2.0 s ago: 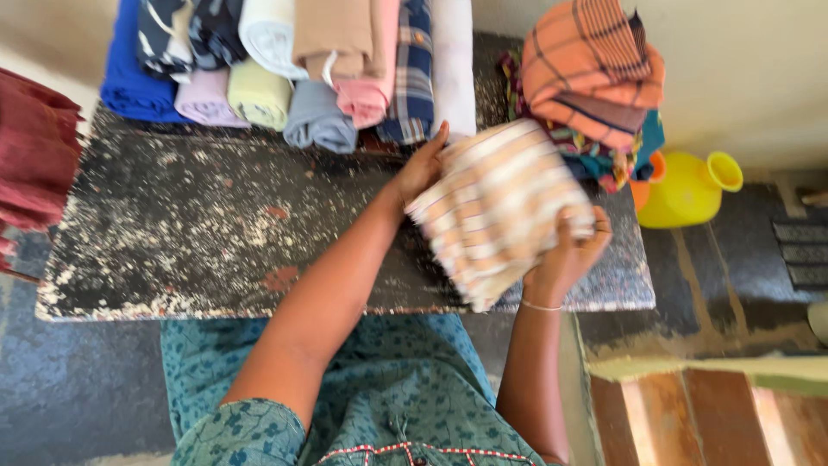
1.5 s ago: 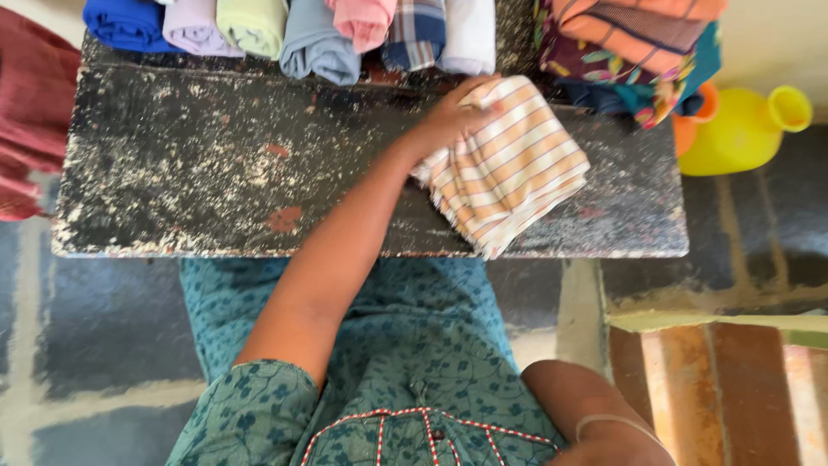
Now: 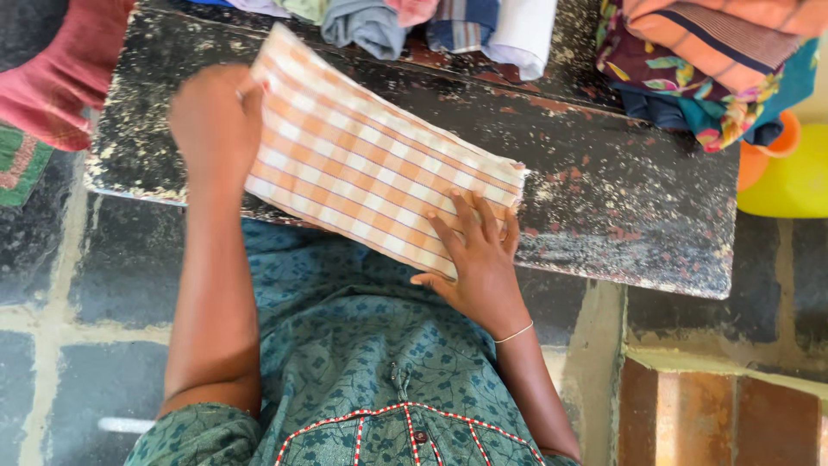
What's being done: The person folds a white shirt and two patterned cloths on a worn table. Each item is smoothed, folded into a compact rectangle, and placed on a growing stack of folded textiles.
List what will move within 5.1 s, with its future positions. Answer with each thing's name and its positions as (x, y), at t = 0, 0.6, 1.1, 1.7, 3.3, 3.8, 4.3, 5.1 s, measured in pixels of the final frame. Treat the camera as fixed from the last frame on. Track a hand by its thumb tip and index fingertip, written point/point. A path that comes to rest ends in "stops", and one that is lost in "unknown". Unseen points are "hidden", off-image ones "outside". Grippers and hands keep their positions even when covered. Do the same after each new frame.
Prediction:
peach and white checked cloth: (375, 166) (405, 161) (390, 172) (392, 190) (450, 184) (429, 116) (424, 164) (412, 184)
left hand: (265, 79)/(253, 84) (298, 127)/(282, 124) (328, 183)/(326, 158) (418, 270)/(409, 251) (90, 105)/(100, 79) (157, 86)/(157, 84) (296, 245)/(306, 233) (297, 208)/(300, 201)
right hand: (416, 275)/(432, 213) (484, 220)/(498, 182) (462, 225)/(473, 188) (416, 258)/(425, 245) (818, 143)/(791, 148) (788, 196)/(762, 197) (564, 273)/(576, 251) (548, 233)/(552, 220)

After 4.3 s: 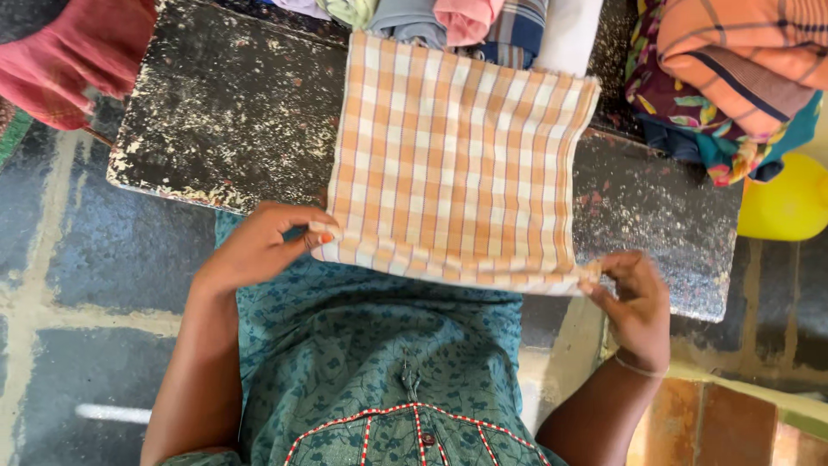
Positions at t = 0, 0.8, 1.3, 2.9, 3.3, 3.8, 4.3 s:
peach and white checked cloth: (459, 168) (445, 188) (447, 187) (670, 67) (523, 192) (517, 191) (515, 188)
left hand: (326, 239)/(336, 228) (330, 201)/(333, 194) (332, 205)/(338, 190) (367, 80)/(356, 74) (427, 281)/(440, 265) (488, 232)/(494, 180) (451, 176)/(436, 121)
right hand: (583, 287)/(597, 266) (571, 247)/(576, 235) (564, 241)/(571, 225) outside (640, 297)/(635, 283) (513, 223)/(539, 181) (590, 231)/(624, 221)

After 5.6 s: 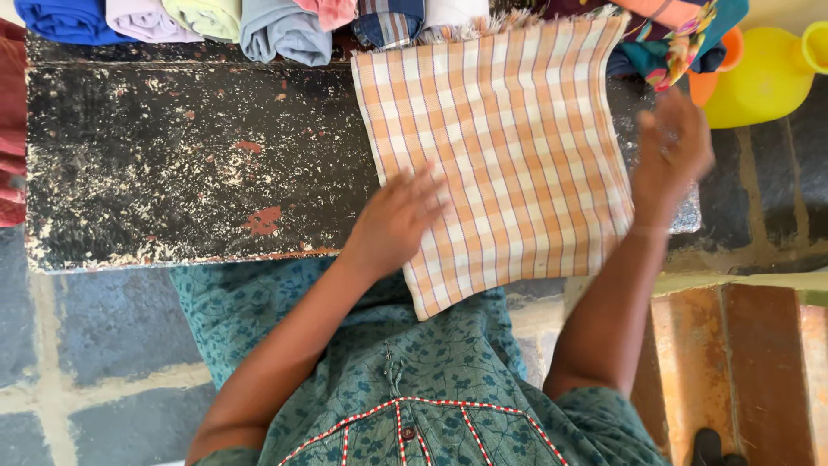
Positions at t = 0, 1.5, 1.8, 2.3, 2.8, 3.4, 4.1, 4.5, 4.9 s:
peach and white checked cloth: (498, 162) (451, 155) (434, 158) (498, 319) (410, 165) (402, 153) stops
left hand: (427, 221)/(444, 203) (452, 292)/(459, 289) (459, 292)/(473, 272) (404, 322)/(418, 302) (343, 241)/(352, 212) (324, 210)/(327, 181) (360, 153)/(362, 112) (371, 163)/(355, 107) (304, 144)/(255, 98)
right hand: (637, 121)/(662, 101) (463, 308)/(495, 256) (495, 292)/(488, 249) (659, 359)/(639, 330) (609, 219)/(615, 203) (517, 175)/(535, 147) (441, 140)/(447, 106) (405, 182)/(429, 126) (491, 167)/(530, 128)

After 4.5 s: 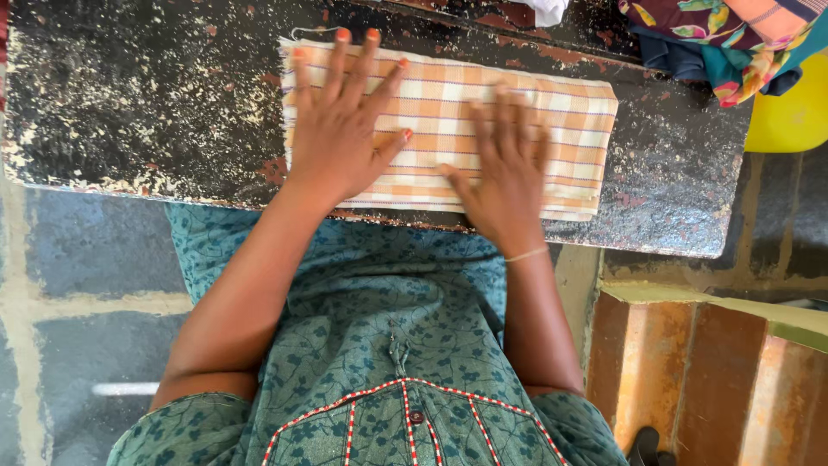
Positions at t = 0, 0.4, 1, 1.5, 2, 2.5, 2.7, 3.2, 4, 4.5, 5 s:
peach and white checked cloth: (449, 133) (446, 128) (323, 98) (292, 108) (340, 139) (571, 41) (541, 52) (531, 94) (530, 100) (532, 90) (540, 84)
left hand: (408, 130)/(402, 61) (336, 93)/(287, 23) (357, 138)/(305, 73) (247, 100)/(107, 45) (314, 138)/(250, 69) (509, 39)/outside (487, 193)/(510, 140) (472, 189)/(492, 160) (458, 192)/(478, 173) (496, 171)/(512, 151) (506, 166)/(523, 138)
right hand: (441, 159)/(478, 100) (538, 161)/(591, 126) (456, 208)/(455, 185) (473, 182)/(431, 146) (458, 197)/(472, 164) (549, 209)/(565, 200) (498, 224)/(529, 193) (536, 216)/(529, 176) (542, 215)/(541, 201) (556, 164)/(566, 154) (519, 184)/(547, 158)

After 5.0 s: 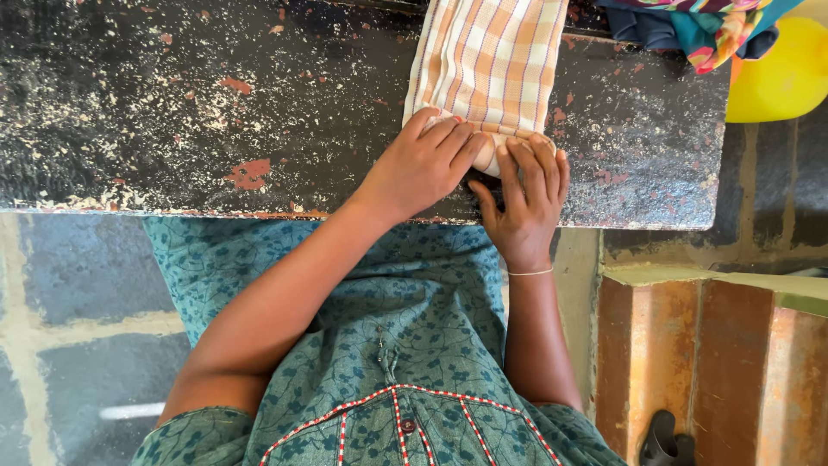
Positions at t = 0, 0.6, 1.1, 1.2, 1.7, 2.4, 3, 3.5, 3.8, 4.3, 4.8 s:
peach and white checked cloth: (486, 78) (480, 78) (481, 96) (481, 93) (482, 91) (500, 99) (510, 63) (507, 74) (496, 62) (504, 61) (477, 64)
left hand: (463, 160)/(476, 132) (456, 179)/(467, 155) (487, 200)/(486, 152) (492, 178)/(477, 161) (490, 151)/(475, 144) (502, 134)/(481, 135) (514, 101)/(490, 83) (517, 48)/(492, 62) (477, 29)/(480, 5) (491, 23)/outside (497, 58)/outside
right hand: (479, 177)/(501, 149) (476, 199)/(485, 169) (495, 171)/(496, 166) (495, 180)/(503, 170) (463, 199)/(488, 153) (442, 187)/(517, 138) (493, 127)/(514, 85) (465, 131)/(522, 67) (480, 111)/(528, 50) (528, 46)/(514, 39) (516, 83)/(494, 17)

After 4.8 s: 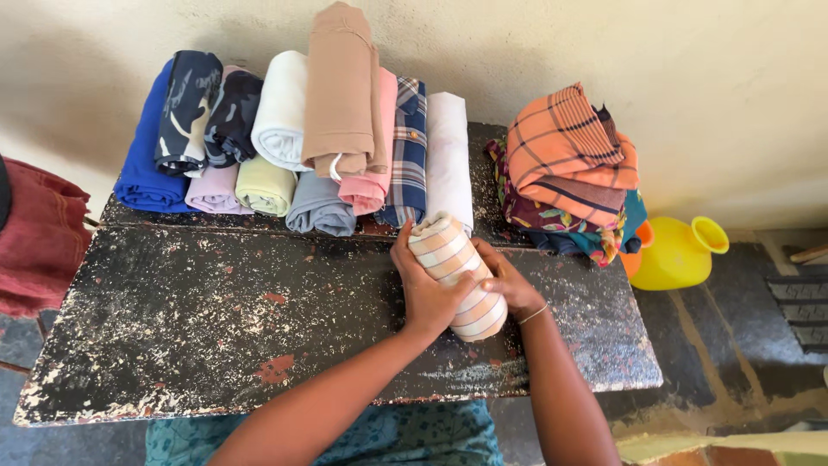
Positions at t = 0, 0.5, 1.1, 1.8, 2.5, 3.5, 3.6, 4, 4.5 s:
peach and white checked cloth: (457, 276) (461, 253) (432, 106) (413, 130) (418, 137) (424, 145) stops
left hand: (469, 273)/(408, 222) (443, 253)/(410, 208) (501, 297)/(505, 265) (495, 298)/(499, 278) (497, 306)/(497, 278) (501, 306)/(494, 287) (501, 308)/(493, 287) (499, 307)/(494, 286) (495, 308)/(497, 281)
right hand: (485, 285)/(461, 243) (490, 270)/(469, 226) (450, 111)/(447, 100) (445, 150)/(450, 125) (455, 142)/(450, 133) (458, 144)/(453, 137) (456, 145)/(454, 139) (478, 143)/(468, 140) (472, 156)/(461, 168)

